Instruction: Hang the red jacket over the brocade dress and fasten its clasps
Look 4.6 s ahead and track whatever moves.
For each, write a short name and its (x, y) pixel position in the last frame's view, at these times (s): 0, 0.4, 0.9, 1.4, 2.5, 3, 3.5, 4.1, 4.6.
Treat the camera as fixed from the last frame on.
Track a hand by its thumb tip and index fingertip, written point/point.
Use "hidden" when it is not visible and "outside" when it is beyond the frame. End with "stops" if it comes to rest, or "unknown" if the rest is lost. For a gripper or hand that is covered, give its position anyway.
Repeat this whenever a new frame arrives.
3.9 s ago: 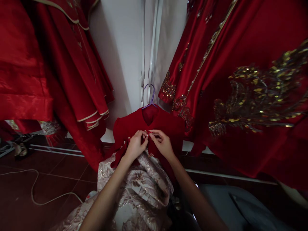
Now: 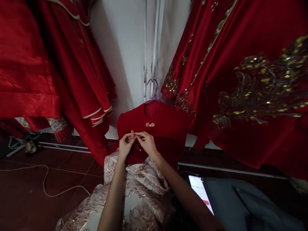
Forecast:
left hand: (135, 138)/(134, 135) (134, 138)/(134, 136) (139, 155)/(141, 150) (141, 153)/(141, 151) (139, 154)/(137, 150) (141, 155)/(140, 151) (141, 155)/(140, 152) (139, 155)/(139, 152) (140, 155)/(138, 153)
right hand: (138, 137)/(135, 134) (137, 136)/(135, 133) (150, 143)/(148, 142) (146, 154)/(146, 148) (142, 150)/(142, 152) (146, 153)/(145, 156) (146, 154)/(145, 157) (145, 152)/(144, 155) (142, 152)/(144, 155)

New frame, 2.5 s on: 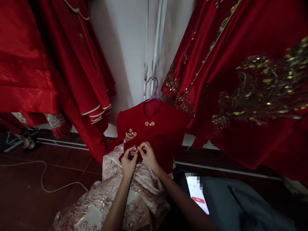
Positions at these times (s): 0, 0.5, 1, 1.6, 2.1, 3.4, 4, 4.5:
right hand: (141, 148)/(140, 150) (144, 151)/(143, 154) (145, 152)/(143, 155) (143, 150)/(143, 153) (141, 150)/(142, 153) (145, 155)/(145, 153) (145, 158)/(144, 158) (144, 158)/(143, 157)

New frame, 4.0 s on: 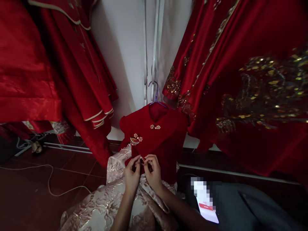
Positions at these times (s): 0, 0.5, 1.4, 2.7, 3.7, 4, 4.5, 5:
left hand: (140, 162)/(140, 156) (142, 162)/(141, 158) (143, 161)/(141, 159) (141, 139)/(140, 137) (138, 139)/(139, 138) (135, 137)/(143, 139) (157, 129)/(155, 128) (155, 127)/(155, 128)
right hand: (146, 164)/(145, 164) (146, 164)/(145, 163) (146, 163)/(146, 162) (148, 164)/(147, 163) (148, 165)/(146, 163) (148, 165)/(146, 163) (148, 165)/(147, 163) (135, 164)/(136, 161)

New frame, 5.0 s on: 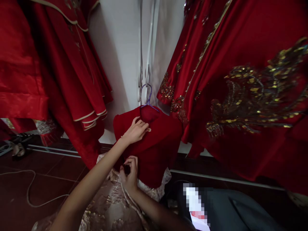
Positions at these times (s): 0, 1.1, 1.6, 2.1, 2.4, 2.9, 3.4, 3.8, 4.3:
red jacket with gold clasps: (149, 141) (150, 140) (145, 121) (127, 141) (113, 155) stops
pale pink brocade dress: (123, 200) (123, 200) (123, 200) (137, 180) (139, 181) (139, 178) (141, 184) stops
left hand: (147, 130)/(147, 131) (125, 127)/(127, 112) (111, 123)/(115, 117) unknown
right hand: (125, 168)/(126, 165) (139, 126)/(151, 120) (162, 124)/(169, 123) (175, 124)/(174, 127) (176, 123)/(174, 123) (191, 128)/(190, 129) (180, 137)/(178, 136) (202, 125)/(202, 126) (196, 120)/(195, 120)

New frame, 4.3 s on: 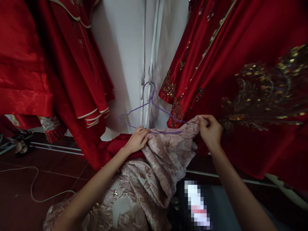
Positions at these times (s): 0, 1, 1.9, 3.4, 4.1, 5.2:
red jacket with gold clasps: (121, 148) (121, 148) (118, 153) (122, 137) (129, 130) (154, 122)
pale pink brocade dress: (144, 177) (142, 177) (143, 179) (140, 194) stops
left hand: (150, 137)/(151, 138) (119, 128)/(119, 128) (116, 142)/(119, 139) (131, 109)/(133, 113) (130, 112)/(129, 116) (133, 114)/(130, 118)
right hand: (200, 118)/(198, 117) (180, 114)/(181, 114) (179, 116)/(180, 116) (146, 129)/(142, 129) (173, 112)/(172, 105) (213, 127)/(205, 124)

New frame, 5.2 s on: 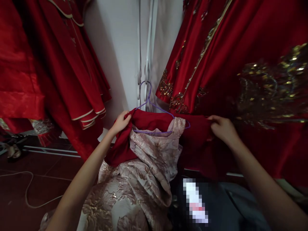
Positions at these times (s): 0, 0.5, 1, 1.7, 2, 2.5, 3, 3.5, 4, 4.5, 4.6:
red jacket with gold clasps: (154, 123) (157, 134) (154, 128) (152, 132) (151, 132) (151, 132) (152, 131) (151, 131) (152, 135) stops
left hand: (131, 115)/(128, 119) (132, 116)/(132, 120) (146, 132)/(147, 129) (148, 137)/(145, 135) (148, 137)/(149, 135) (152, 137)/(151, 136) (152, 137)/(152, 137) (153, 144)/(156, 136) (158, 162)/(161, 152) (153, 156)/(151, 147) (147, 152)/(146, 147)
right hand: (212, 126)/(204, 123) (155, 139)/(154, 140) (157, 133)/(157, 134) (158, 136)/(156, 133) (156, 136)/(154, 132) (157, 136)/(154, 130) (155, 136)/(154, 128) (157, 146)/(161, 129) (160, 141)/(161, 128) (153, 151)/(149, 142) (152, 152)/(149, 146)

